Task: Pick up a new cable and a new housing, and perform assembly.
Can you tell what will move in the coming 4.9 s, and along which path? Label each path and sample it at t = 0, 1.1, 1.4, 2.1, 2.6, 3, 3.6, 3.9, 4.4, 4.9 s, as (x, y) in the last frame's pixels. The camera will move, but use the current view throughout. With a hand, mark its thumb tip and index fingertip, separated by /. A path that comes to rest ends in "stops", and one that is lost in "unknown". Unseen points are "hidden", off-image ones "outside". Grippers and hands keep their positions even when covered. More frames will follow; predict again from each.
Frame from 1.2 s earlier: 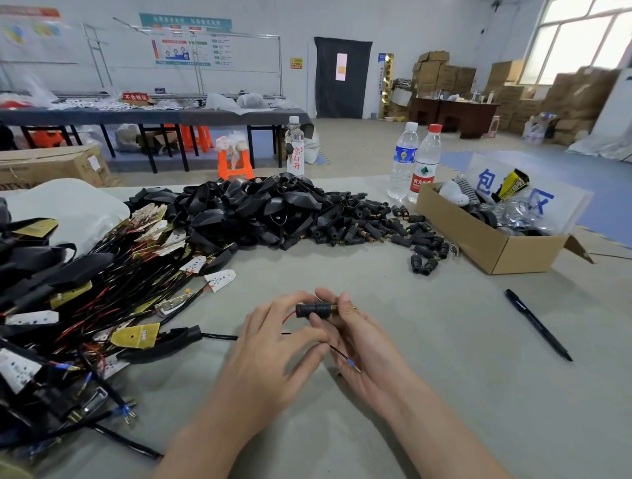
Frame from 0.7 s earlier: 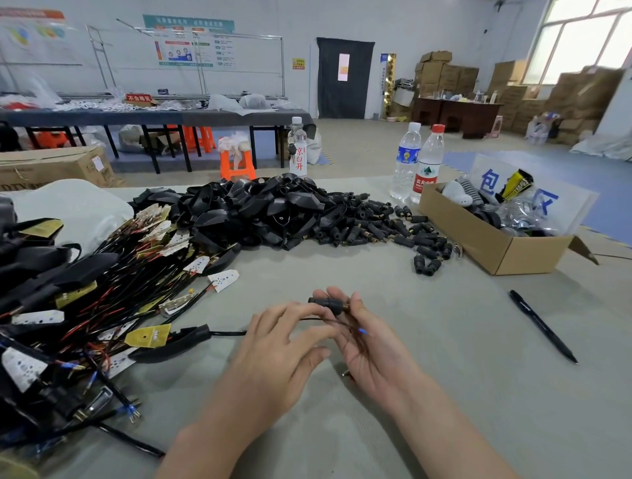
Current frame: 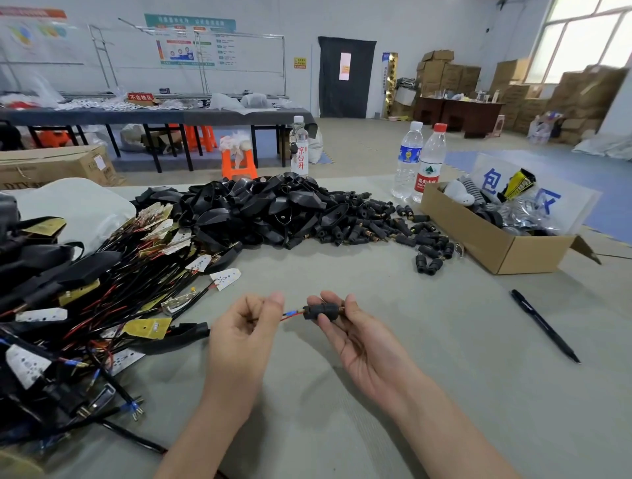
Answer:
black cylindrical stem with brass thread: (322, 311) (310, 320) (320, 309) (315, 311) (331, 305) (323, 318) (331, 313) (323, 315) (323, 317) (330, 317)
black tapered lamp housing: (173, 339) (177, 334) (176, 333) (173, 332) (173, 332) (176, 334) (191, 346) (194, 355) (205, 363) (278, 342)
black cable with red and black leads and yellow LED board: (281, 317) (262, 331) (277, 331) (224, 339) (274, 332) (290, 335) (300, 320) (296, 323) (363, 300) (367, 297)
left hand: (281, 288)/(266, 325) (285, 303)/(268, 334) (273, 299)/(281, 311) (290, 307)/(295, 322) (295, 324)/(299, 321) (314, 338)/(318, 313) (293, 325)/(296, 327) (301, 326)/(302, 319) (297, 326)/(295, 329) (296, 343)/(294, 324)
right hand: (343, 296)/(317, 298) (331, 298)/(303, 303) (344, 290)/(317, 293) (351, 289)/(314, 293) (352, 289)/(325, 288) (340, 295)/(314, 290) (348, 293)/(325, 291) (342, 295)/(318, 298) (345, 292)/(318, 294) (377, 281)/(354, 286)

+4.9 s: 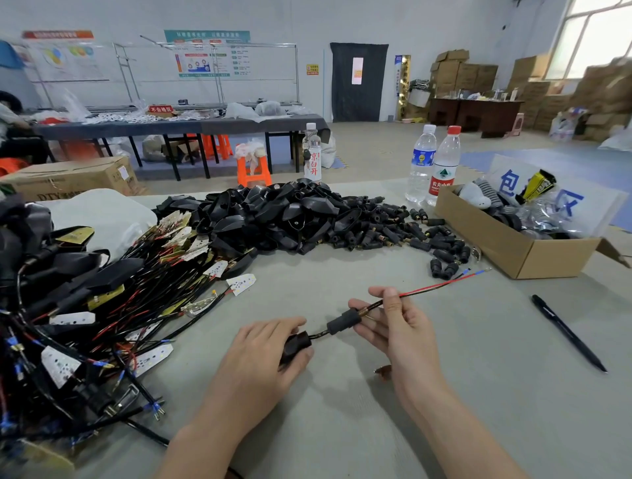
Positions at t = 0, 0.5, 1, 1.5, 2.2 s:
black cylindrical stem with brass thread: (344, 322) (329, 317) (330, 320) (330, 331) (320, 328)
right hand: (390, 287)/(367, 291) (359, 300)/(348, 299) (347, 305)/(341, 307) (337, 307)/(336, 322) (350, 305)/(338, 316)

